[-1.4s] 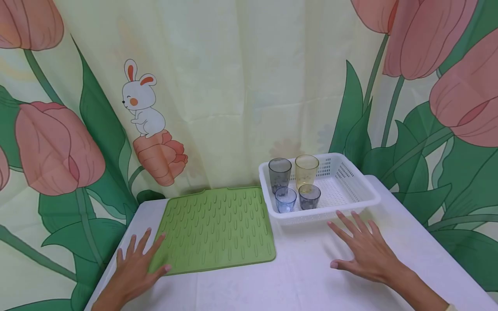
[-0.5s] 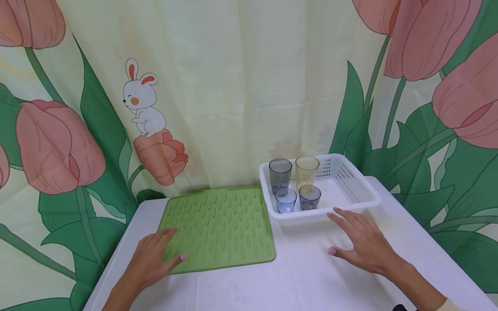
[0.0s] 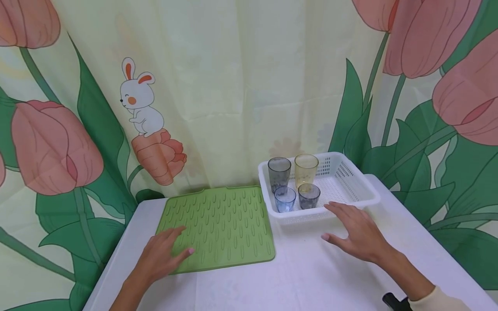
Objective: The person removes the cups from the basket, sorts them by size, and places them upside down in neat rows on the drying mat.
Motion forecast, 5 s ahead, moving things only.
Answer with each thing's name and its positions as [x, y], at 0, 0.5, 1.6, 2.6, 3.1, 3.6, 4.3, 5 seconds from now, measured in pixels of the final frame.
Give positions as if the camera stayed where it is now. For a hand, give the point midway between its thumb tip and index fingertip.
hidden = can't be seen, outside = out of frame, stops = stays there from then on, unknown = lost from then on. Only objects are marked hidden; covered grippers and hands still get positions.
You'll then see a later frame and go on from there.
left hand: [191, 238] [204, 233] [243, 215] [269, 205] [279, 199] [289, 195] [292, 194] [295, 195]
right hand: [327, 222] [327, 211] [323, 197] [320, 193] [318, 189] [315, 189] [315, 189] [314, 195]

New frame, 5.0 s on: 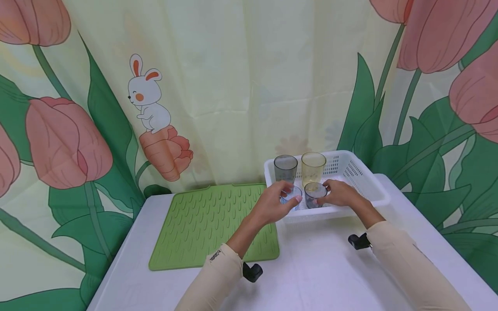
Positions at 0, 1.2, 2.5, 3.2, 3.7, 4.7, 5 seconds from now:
small smoky gray cup: [314, 195] [313, 195] [310, 185] [299, 189] [297, 197] [291, 207] [290, 207]
left hand: [301, 194] [304, 195] [299, 189] [294, 185] [295, 189] [293, 203] [292, 202]
right hand: [321, 194] [318, 193] [317, 184] [305, 189] [303, 194] [298, 204] [297, 203]

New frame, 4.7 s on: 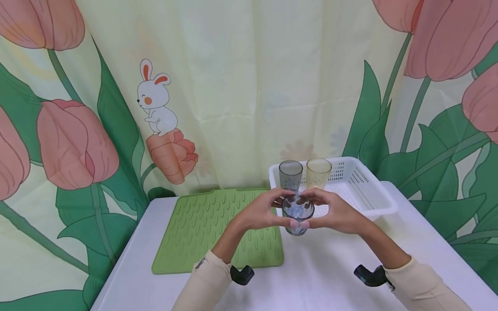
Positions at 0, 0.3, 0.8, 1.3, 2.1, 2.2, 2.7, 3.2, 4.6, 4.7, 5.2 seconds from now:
left hand: [299, 209] [298, 208] [294, 205] [293, 203] [296, 204] [296, 204] [294, 205] [293, 207] [286, 208] stops
right hand: [304, 210] [303, 209] [304, 212] [298, 220] [293, 221] [293, 222] [295, 224] [298, 225] [302, 221] stops

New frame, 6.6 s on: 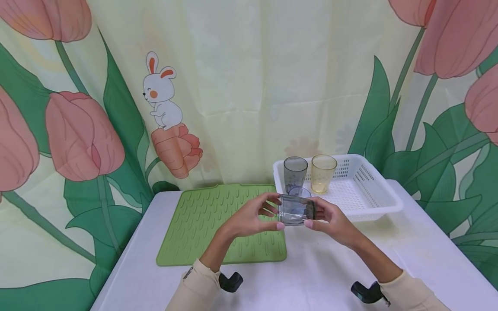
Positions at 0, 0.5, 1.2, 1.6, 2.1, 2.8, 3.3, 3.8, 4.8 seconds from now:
small smoky gray cup: [296, 210] [294, 211] [291, 212] [288, 212] [284, 212] [275, 215] [271, 217] [268, 217] [259, 218]
left hand: [286, 211] [283, 212] [280, 214] [279, 214] [273, 216] [245, 224] [226, 228] [209, 235] [184, 243]
right hand: [307, 213] [306, 213] [305, 213] [303, 214] [299, 211] [289, 212] [285, 213] [281, 214] [267, 214]

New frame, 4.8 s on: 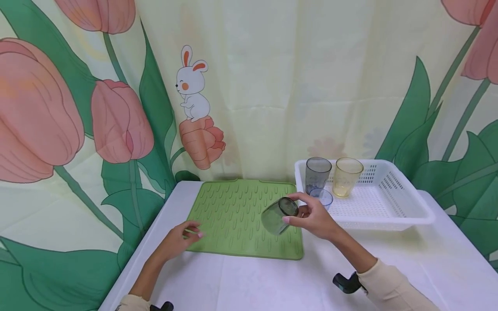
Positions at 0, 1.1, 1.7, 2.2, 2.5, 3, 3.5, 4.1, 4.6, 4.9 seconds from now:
small smoky gray cup: [279, 215] [261, 209] [245, 201] [231, 196] [224, 193] [220, 192] [215, 190] [214, 189] [211, 189] [210, 187]
left hand: [203, 231] [190, 238] [189, 243] stops
right hand: [288, 212] [266, 203] [247, 194] [232, 189] [226, 187] [222, 185] [216, 185] [215, 184] stops

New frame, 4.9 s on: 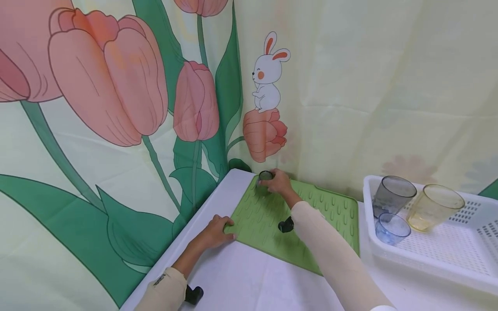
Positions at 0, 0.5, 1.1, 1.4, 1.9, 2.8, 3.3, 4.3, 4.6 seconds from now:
left hand: [237, 232] [237, 232] [237, 232] [237, 232] [237, 232] [238, 229] [242, 226] [261, 216] [270, 213]
right hand: [267, 178] [265, 178] [267, 178] [271, 177] [282, 177] [308, 179] [337, 183] [372, 208] [383, 214]

